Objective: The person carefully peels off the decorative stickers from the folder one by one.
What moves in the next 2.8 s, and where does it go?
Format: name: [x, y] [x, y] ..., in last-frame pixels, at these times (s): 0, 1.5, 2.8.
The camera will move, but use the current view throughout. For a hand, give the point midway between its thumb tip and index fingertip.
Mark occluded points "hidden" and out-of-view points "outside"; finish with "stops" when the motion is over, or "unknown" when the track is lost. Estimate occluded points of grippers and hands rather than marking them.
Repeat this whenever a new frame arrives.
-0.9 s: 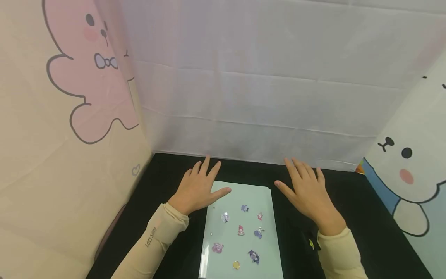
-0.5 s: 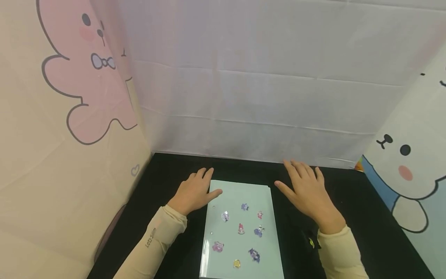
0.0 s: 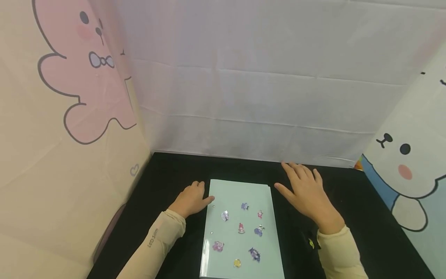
left hand: [207, 191] [211, 210] [210, 210]
right hand: [279, 175] [262, 189] [244, 206]

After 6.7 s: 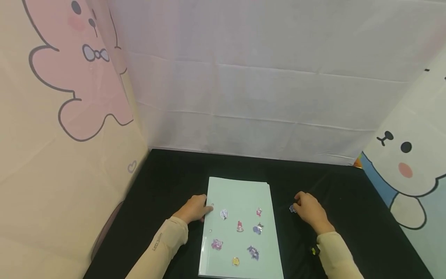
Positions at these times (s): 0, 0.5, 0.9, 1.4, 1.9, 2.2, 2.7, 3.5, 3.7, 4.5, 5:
white and lavender cartoon sticker: [224, 214] [224, 214] [224, 214] [224, 214] [224, 213] [224, 212] [226, 213] [258, 208] [266, 209] [299, 219] [299, 219]
right hand: [295, 202] [268, 197] [245, 199] [224, 207] [221, 212] [221, 213] [226, 209] [259, 206] [268, 206] [302, 218] [302, 218]

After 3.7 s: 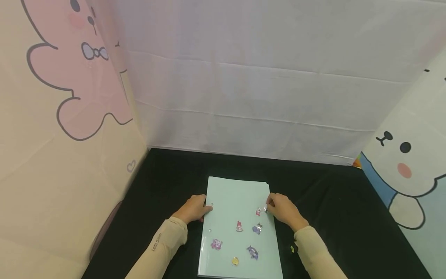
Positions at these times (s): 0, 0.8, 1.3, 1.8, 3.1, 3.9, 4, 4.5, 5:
white and lavender cartoon sticker: [266, 208] [299, 219] stops
right hand: [267, 206] [301, 218] [302, 218] [297, 215] [230, 228] [216, 243] stops

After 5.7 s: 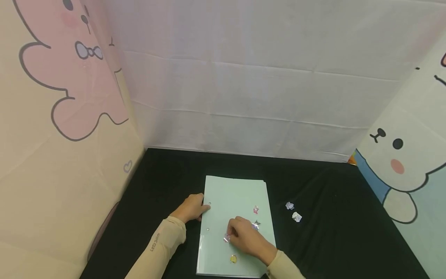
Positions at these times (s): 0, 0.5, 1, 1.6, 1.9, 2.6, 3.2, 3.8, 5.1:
wide pink-purple cartoon sticker: [227, 239] [260, 231] [291, 233] [294, 234] stops
red-hooded cartoon sticker: [237, 224] [237, 224] [237, 224] [237, 224] [237, 224] [237, 224] [237, 224] [237, 221] [276, 220]
right hand: [230, 236] [263, 229] [293, 233] [296, 233] [293, 230] [261, 220] [234, 219] [235, 223] [279, 216]

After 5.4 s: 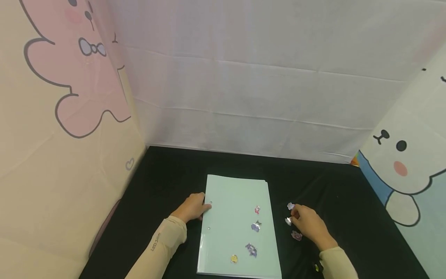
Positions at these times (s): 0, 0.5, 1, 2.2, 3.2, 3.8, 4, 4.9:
right hand: [291, 218] [298, 218] [297, 217] [256, 206] stops

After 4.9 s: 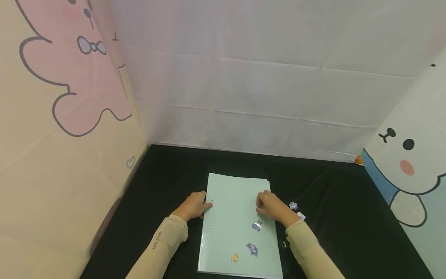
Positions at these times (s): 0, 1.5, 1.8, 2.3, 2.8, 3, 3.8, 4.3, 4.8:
tiny pink cartoon sticker: [259, 208] [279, 213] stops
purple dark-eared cartoon sticker: [257, 226] [257, 226] [257, 226] [257, 226] [257, 226] [256, 225] [265, 222] [309, 225] [311, 226]
right hand: [257, 208] [290, 212] [288, 212] [273, 215] [260, 221] [258, 222] [270, 219] [310, 224] [320, 226]

